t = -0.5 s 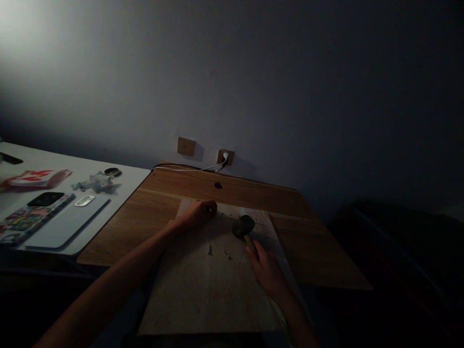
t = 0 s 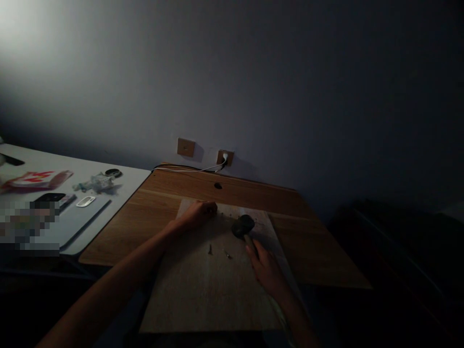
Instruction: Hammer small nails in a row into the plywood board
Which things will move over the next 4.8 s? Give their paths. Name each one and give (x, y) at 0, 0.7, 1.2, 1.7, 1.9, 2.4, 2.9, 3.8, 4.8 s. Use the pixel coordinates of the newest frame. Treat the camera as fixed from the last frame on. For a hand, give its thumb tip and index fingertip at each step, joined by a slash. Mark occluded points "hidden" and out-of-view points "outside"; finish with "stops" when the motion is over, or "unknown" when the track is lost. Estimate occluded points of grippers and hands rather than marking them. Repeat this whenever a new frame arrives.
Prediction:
black rubber mallet with pale handle: (248, 239) (241, 227) (233, 226) (233, 226) (233, 227) (242, 235) (252, 247) hidden (227, 224)
small metal nail: (228, 255) (228, 255) (228, 255) (228, 255) (228, 255) (228, 255) (221, 237) (210, 211) hidden
left hand: (211, 214)/(215, 214) (211, 216)/(219, 206) (213, 216)/(219, 204) (213, 215)/(219, 204) (213, 216)/(218, 205) (213, 217)/(216, 212) (229, 254)/(233, 256) (204, 213)/(211, 209) (205, 215)/(211, 202)

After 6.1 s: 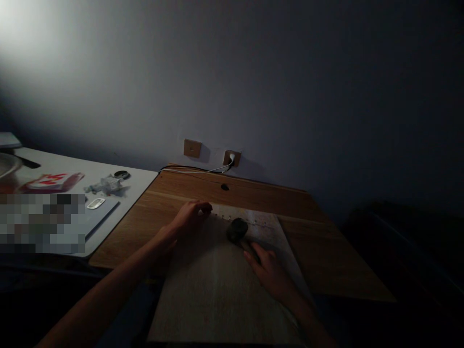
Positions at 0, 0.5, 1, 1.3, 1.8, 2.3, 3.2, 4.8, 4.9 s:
black rubber mallet with pale handle: (252, 253) (251, 251) (248, 250) (237, 232) (225, 227) (226, 231) (255, 279) (383, 285) (383, 285)
plywood board: (231, 267) (231, 267) (231, 267) (231, 267) (231, 267) (231, 267) (231, 267) (307, 261) (315, 262)
small metal nail: (210, 212) (209, 213) (210, 215) (209, 214) hidden hidden (305, 222) stops
left hand: (205, 214)/(211, 213) (202, 215)/(208, 215) (204, 217)/(209, 216) (204, 216)/(211, 209) (203, 217)/(209, 203) (204, 216)/(210, 204) (204, 218)/(210, 208) (282, 313)/(288, 285) (298, 314)/(298, 284)
right hand: (246, 252)/(244, 249) (243, 250)/(241, 249) (239, 247)/(237, 248) (228, 229)/(225, 231) (220, 224)/(219, 225) (220, 229)/(219, 230) (248, 275)/(251, 252) (348, 277)/(337, 270) (354, 281)/(343, 271)

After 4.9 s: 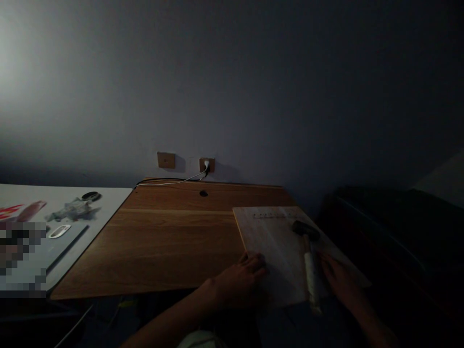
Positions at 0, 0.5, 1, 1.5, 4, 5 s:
plywood board: (288, 250) (289, 250) (273, 251) (220, 257) (213, 259) (213, 259)
left hand: (271, 302)/(271, 274) (272, 291)/(273, 270) (247, 279)/(250, 271) (176, 274)/(183, 273) (199, 212)/(196, 216) (204, 218)/(202, 218)
right hand: (322, 261)/(314, 255) (338, 256)/(341, 257) (327, 265)/(330, 261) (284, 283)/(278, 268) (230, 207)/(233, 210) (232, 193)/(234, 201)

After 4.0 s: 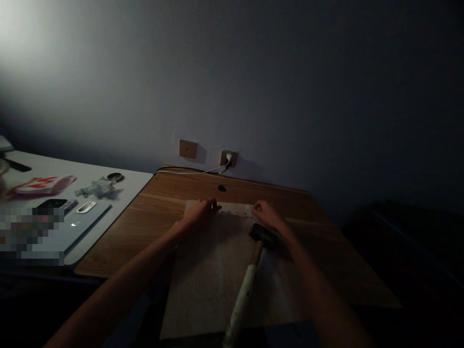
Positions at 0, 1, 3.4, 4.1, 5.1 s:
plywood board: (229, 259) (229, 259) (229, 259) (229, 259) (209, 248)
handful of small metal nails: hidden hidden (233, 211) hidden (166, 225)
left hand: (218, 208)/(215, 211) (222, 214)/(220, 213) (235, 209)/(231, 220) (232, 268)/(239, 253) (152, 251)/(156, 242)
right hand: (251, 206)/(254, 211) (257, 192)/(258, 201) (229, 193)/(227, 200) (288, 262)/(283, 255) (270, 276)/(268, 266)

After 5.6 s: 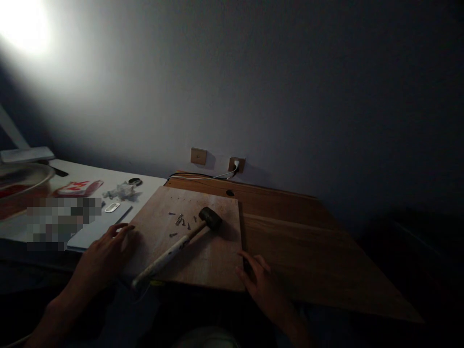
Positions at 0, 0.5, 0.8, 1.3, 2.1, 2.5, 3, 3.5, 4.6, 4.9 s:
black rubber mallet with pale handle: (185, 240) (185, 240) (185, 240) (185, 240) (299, 276) (314, 274) (318, 278) (314, 276) (311, 260) (301, 248)
plywood board: (190, 235) (196, 239) (218, 253) (235, 264) stops
small metal nail: hidden hidden hidden hidden hidden (256, 236) (269, 227) (272, 225) stops
right hand: (240, 266)/(237, 255) (249, 267)/(246, 256) (282, 276)/(277, 267) (284, 280)/(281, 272) (286, 287)/(279, 272) (298, 287)/(298, 263) (298, 285)/(299, 264) (297, 283)/(293, 276) (295, 259)/(291, 261) (286, 248)/(288, 257)

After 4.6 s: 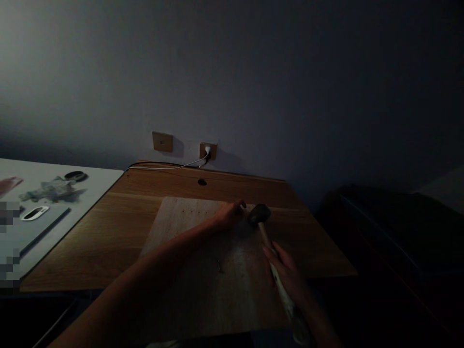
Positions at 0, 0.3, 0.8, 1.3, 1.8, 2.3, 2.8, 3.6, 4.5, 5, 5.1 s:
black rubber mallet with pale handle: (272, 253) (264, 243) (269, 251) (268, 259) (267, 260) (267, 259) (267, 259) (252, 240) (260, 265) stops
small metal nail: hidden hidden hidden hidden hidden hidden hidden hidden (222, 226) (227, 216) (226, 213)
left hand: (240, 216)/(245, 208) (241, 216)/(245, 207) (222, 218)/(229, 216) (204, 235)/(205, 234) (225, 213)/(229, 218) (230, 213)/(236, 214) (231, 214)/(235, 215) (230, 215)/(236, 207) (211, 237)/(217, 237) (219, 221)/(226, 222) (220, 217)/(225, 218)
right hand: (262, 245)/(259, 246) (254, 236)/(256, 243) (259, 245)/(257, 246) (260, 255)/(260, 250) (262, 253)/(260, 251) (262, 254)/(260, 251) (263, 254)/(261, 250) (243, 234)/(244, 242) (256, 264)/(254, 257) stops

